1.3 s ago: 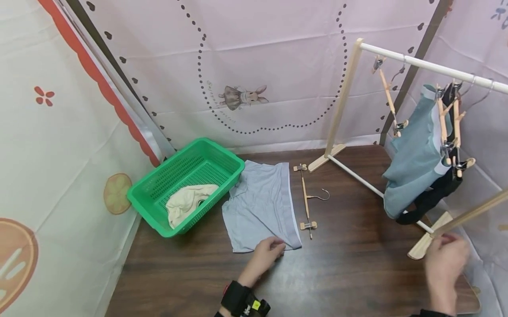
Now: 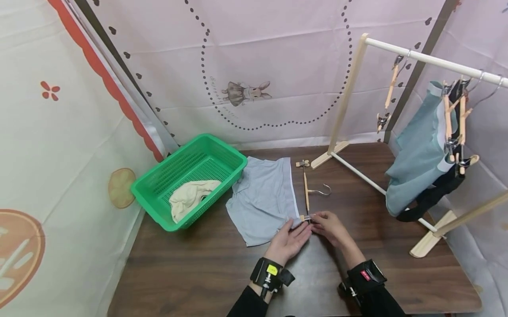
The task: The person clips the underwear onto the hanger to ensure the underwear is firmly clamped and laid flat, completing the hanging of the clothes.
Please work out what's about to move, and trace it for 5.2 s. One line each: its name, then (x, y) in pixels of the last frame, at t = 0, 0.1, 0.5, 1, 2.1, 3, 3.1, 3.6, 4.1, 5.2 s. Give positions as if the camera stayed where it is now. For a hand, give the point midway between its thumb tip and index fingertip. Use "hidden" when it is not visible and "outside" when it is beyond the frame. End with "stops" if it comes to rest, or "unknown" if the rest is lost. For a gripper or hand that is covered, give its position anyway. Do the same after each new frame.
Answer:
light gray-blue underwear: (264, 199) (264, 200) (263, 200) (263, 199) (263, 199) (265, 196) (265, 196) (271, 198) (278, 207) (275, 217)
wooden clip hanger: (306, 191) (307, 192) (307, 192) (305, 193) (301, 197) (303, 198) (303, 198) (302, 199) (302, 199) (303, 211)
left hand: (285, 221) (287, 220) (286, 222) (284, 221) (283, 221) (267, 226) (262, 216) (263, 196) (269, 203) (267, 175)
right hand: (301, 215) (300, 214) (301, 215) (300, 217) (296, 222) (301, 215) (300, 208) (292, 178) (288, 173) (292, 176)

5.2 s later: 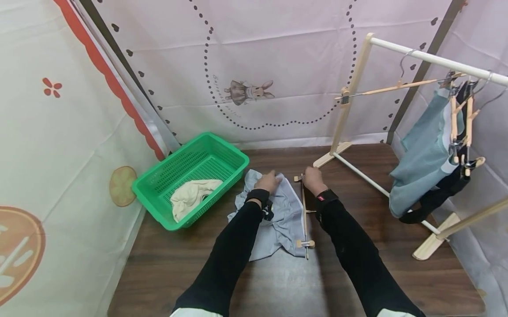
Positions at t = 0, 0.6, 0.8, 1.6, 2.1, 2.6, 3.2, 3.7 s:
left hand: (269, 175) (270, 165) (271, 160) (273, 150) (277, 148) (276, 149) (274, 155) (270, 162)
right hand: (294, 176) (289, 168) (292, 166) (289, 163) (284, 163) (285, 163) (288, 166) (291, 175)

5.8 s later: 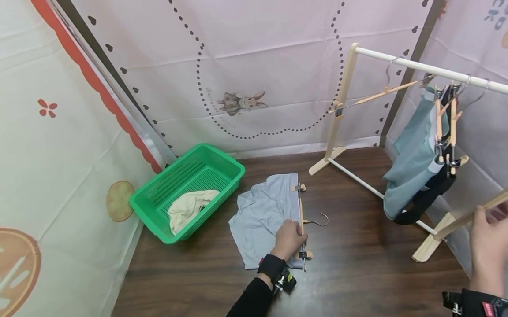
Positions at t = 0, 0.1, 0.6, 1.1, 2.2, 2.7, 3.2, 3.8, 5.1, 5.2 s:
light gray-blue underwear: (266, 218) (266, 218) (265, 217) (271, 214) (347, 189) (376, 177) (390, 171) (393, 174) (386, 173) (386, 173)
wooden clip hanger: (302, 220) (301, 220) (300, 216) (305, 206) (356, 150) (399, 126) (424, 105) (420, 109) (422, 114) (422, 114)
left hand: (292, 235) (291, 235) (290, 232) (295, 220) (340, 163) (378, 139) (405, 117) (403, 125) (269, 206) (261, 209)
right hand: (482, 201) (477, 199) (472, 202) (472, 201) (473, 202) (474, 202) (473, 201) (472, 201) (467, 216) (460, 220)

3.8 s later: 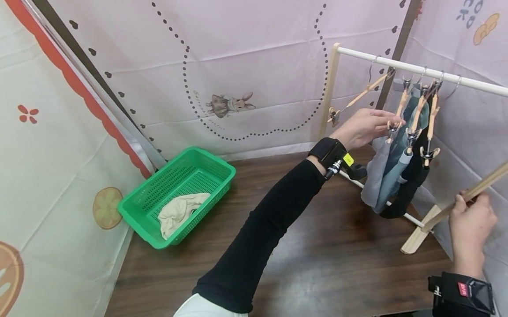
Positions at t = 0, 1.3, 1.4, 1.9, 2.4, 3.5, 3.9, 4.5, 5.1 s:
left hand: (386, 121) (260, 206) (252, 210) (208, 227) (161, 245) (142, 235) stops
right hand: (454, 193) (450, 208) (443, 211) (372, 229) (327, 222) (243, 212) (205, 210) (171, 209) (157, 216)

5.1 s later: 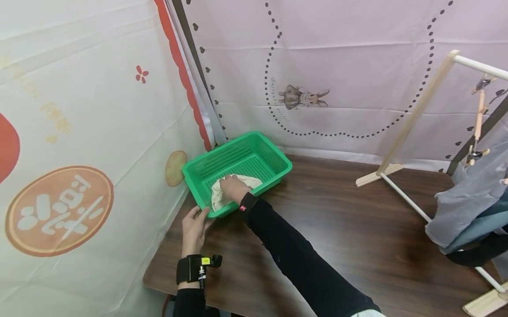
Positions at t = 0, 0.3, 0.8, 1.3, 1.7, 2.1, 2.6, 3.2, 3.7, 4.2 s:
cream underwear: (225, 191) (225, 191) (232, 188) (233, 187) (232, 188) (224, 193) (229, 177) (294, 175) (311, 208) (323, 207)
right hand: (213, 189) (215, 191) (214, 188) (212, 183) (214, 189) (216, 186) (224, 166) (292, 166) (310, 196) (349, 199)

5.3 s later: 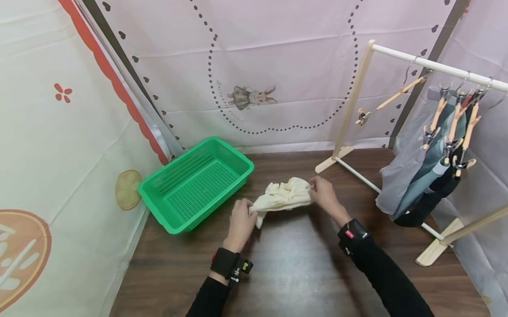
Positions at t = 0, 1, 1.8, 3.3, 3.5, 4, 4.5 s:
cream underwear: (283, 197) (271, 206) (269, 202) (278, 217) stops
left hand: (244, 208) (278, 231) (259, 225) (318, 129) (335, 113) (359, 108) (360, 102)
right hand: (299, 185) (286, 175) (274, 198) (492, 208) (487, 207) stops

